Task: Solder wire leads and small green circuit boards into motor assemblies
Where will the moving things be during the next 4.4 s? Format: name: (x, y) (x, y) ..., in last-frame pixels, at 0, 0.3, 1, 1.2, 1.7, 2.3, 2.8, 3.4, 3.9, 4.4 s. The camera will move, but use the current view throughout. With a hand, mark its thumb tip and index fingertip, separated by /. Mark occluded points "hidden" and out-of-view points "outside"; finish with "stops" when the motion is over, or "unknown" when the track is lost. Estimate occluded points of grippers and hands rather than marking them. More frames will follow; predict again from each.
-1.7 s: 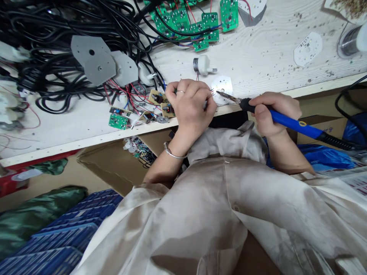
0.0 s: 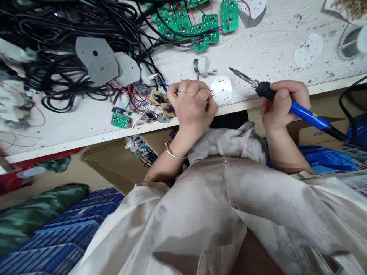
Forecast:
blue soldering iron: hidden (280, 95) (330, 72) (310, 69) (254, 87) (340, 74) (348, 66) (352, 55) (345, 76) (257, 95)
white LED plate with gray back: (221, 89) (221, 89) (144, 64) (114, 55) (112, 59) stops
white LED plate with gray back: (308, 50) (308, 50) (308, 50) (285, 59) (234, 81) (239, 85) (239, 85) (239, 85) (239, 85) (234, 89)
small motor with white plastic cap: (203, 66) (203, 66) (193, 78) (161, 102) (152, 101) stops
left hand: (209, 99)/(209, 101) (212, 100)/(212, 102) (155, 68)/(158, 73) (102, 70)/(110, 77) (217, 60)/(214, 41) (225, 82)/(225, 80) (217, 99)/(225, 98) (219, 94)/(215, 98) (218, 97)/(216, 101) (222, 89)/(219, 93)

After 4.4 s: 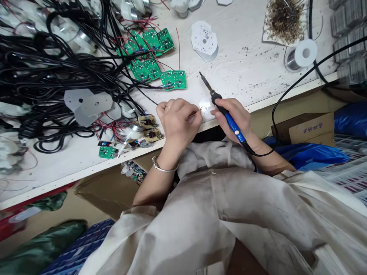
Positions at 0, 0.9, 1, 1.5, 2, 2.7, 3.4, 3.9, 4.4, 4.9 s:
blue soldering iron: (225, 113) (255, 123) (255, 123) (254, 122) (260, 119) (255, 119) (255, 117) (254, 118) (253, 119) (235, 113)
right hand: (216, 116)/(210, 103) (241, 111)/(231, 115) (241, 111)/(230, 115) (241, 111)/(230, 113) (252, 106)/(240, 109) (241, 106)/(230, 110) (242, 105)/(231, 109) (239, 107)/(229, 110) (238, 108)/(229, 111) (223, 115)/(225, 98)

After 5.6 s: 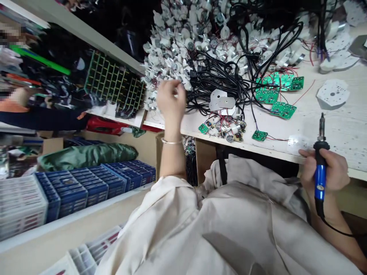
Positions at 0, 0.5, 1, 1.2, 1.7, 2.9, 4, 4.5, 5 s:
blue soldering iron: (321, 164) (316, 164) (311, 164) (307, 166) (314, 158) (350, 185) outside outside outside
small motor with white plastic cap: hidden hidden (173, 99) (178, 95) hidden (288, 119) stops
left hand: (178, 88)/(182, 87) (176, 101)/(178, 101) (164, 90)/(162, 97) (164, 75)/(162, 74) (289, 120)/(288, 126) (276, 138)/(275, 142) (283, 142)/(281, 140) (293, 138)/(295, 141) (283, 141)/(288, 144)
right hand: (301, 160)/(318, 150) (299, 161)/(315, 151) (294, 160)/(306, 152) (294, 158)/(302, 150) (303, 155)/(308, 143) (338, 165)/(316, 160) outside/(360, 163) outside outside

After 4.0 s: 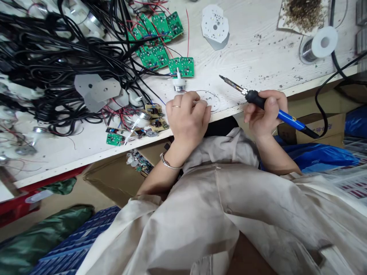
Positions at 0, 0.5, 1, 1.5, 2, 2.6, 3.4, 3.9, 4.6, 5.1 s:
blue soldering iron: (270, 108) (303, 91) (310, 55) (312, 50) (284, 97) (261, 111) (259, 109) (259, 111) (263, 101) (253, 60)
white LED plate with gray back: (211, 101) (211, 101) (211, 101) (211, 101) (211, 101) (211, 101) (211, 101) (211, 101) (211, 101) (96, 54)
small motor with white plastic cap: (179, 83) (179, 83) (179, 83) (179, 83) (179, 83) (179, 83) (179, 83) (179, 83) (179, 83) (156, 123)
left hand: (206, 107)/(205, 106) (211, 99)/(214, 100) (205, 107)/(208, 108) (204, 108)/(206, 109) (204, 109)/(205, 112) (201, 105)/(203, 108) (198, 106)/(202, 109) (198, 105)/(202, 110) (194, 110)/(194, 111) (114, 96)/(122, 104)
right hand: (273, 96)/(260, 95) (306, 72)/(295, 69) (305, 31)/(305, 23) (305, 29)/(308, 20) (282, 81)/(264, 90) (250, 98)/(239, 103) (245, 97)/(234, 103) (248, 98)/(237, 103) (255, 96)/(257, 85) (234, 69)/(236, 48)

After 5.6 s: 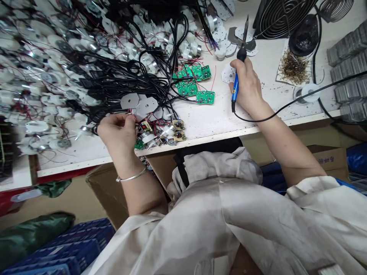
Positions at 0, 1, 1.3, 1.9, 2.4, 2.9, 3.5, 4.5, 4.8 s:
blue soldering iron: (238, 70) (234, 115) (245, 107) (244, 107) (236, 112) (231, 114) (266, 132) (263, 133) (262, 134)
white LED plate with gray back: (228, 74) (219, 123) (221, 123) stops
left hand: (129, 117)/(127, 119) (209, 119)/(215, 119) (216, 120)/(221, 123) (211, 124)/(212, 128) (211, 124)/(212, 127) (214, 126)/(215, 129) (213, 126)/(213, 129) stops
right hand: (233, 80)/(230, 67) (216, 125)/(224, 108) (238, 116)/(234, 97) (231, 120)/(230, 105) (223, 124)/(224, 107) (226, 128)/(219, 114) (261, 124)/(247, 126) (252, 123)/(243, 127) (250, 124)/(241, 127)

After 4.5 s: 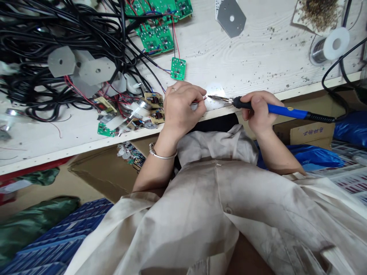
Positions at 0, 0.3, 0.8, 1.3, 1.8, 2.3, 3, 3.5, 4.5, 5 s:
blue soldering iron: (267, 108) (264, 109) (263, 110) (260, 115) (270, 110) (323, 57) (316, 49) (326, 49) (271, 107) (271, 107)
left hand: (200, 100)/(200, 105) (200, 99)/(200, 105) (200, 99)/(201, 106) (200, 100)/(200, 105) (201, 98)/(201, 103) (203, 100)/(203, 102) (207, 97)/(209, 100) (209, 97)/(212, 99) (209, 95)/(209, 101) (208, 94)/(209, 101)
right hand: (254, 95)/(240, 101) (251, 96)/(237, 101) (249, 98)/(236, 102) (250, 108)/(236, 106) (278, 98)/(265, 92) (330, 29)/(325, 24) (314, 26)/(315, 17) (327, 27)/(327, 17) (259, 96)/(244, 99) (259, 95)/(245, 99)

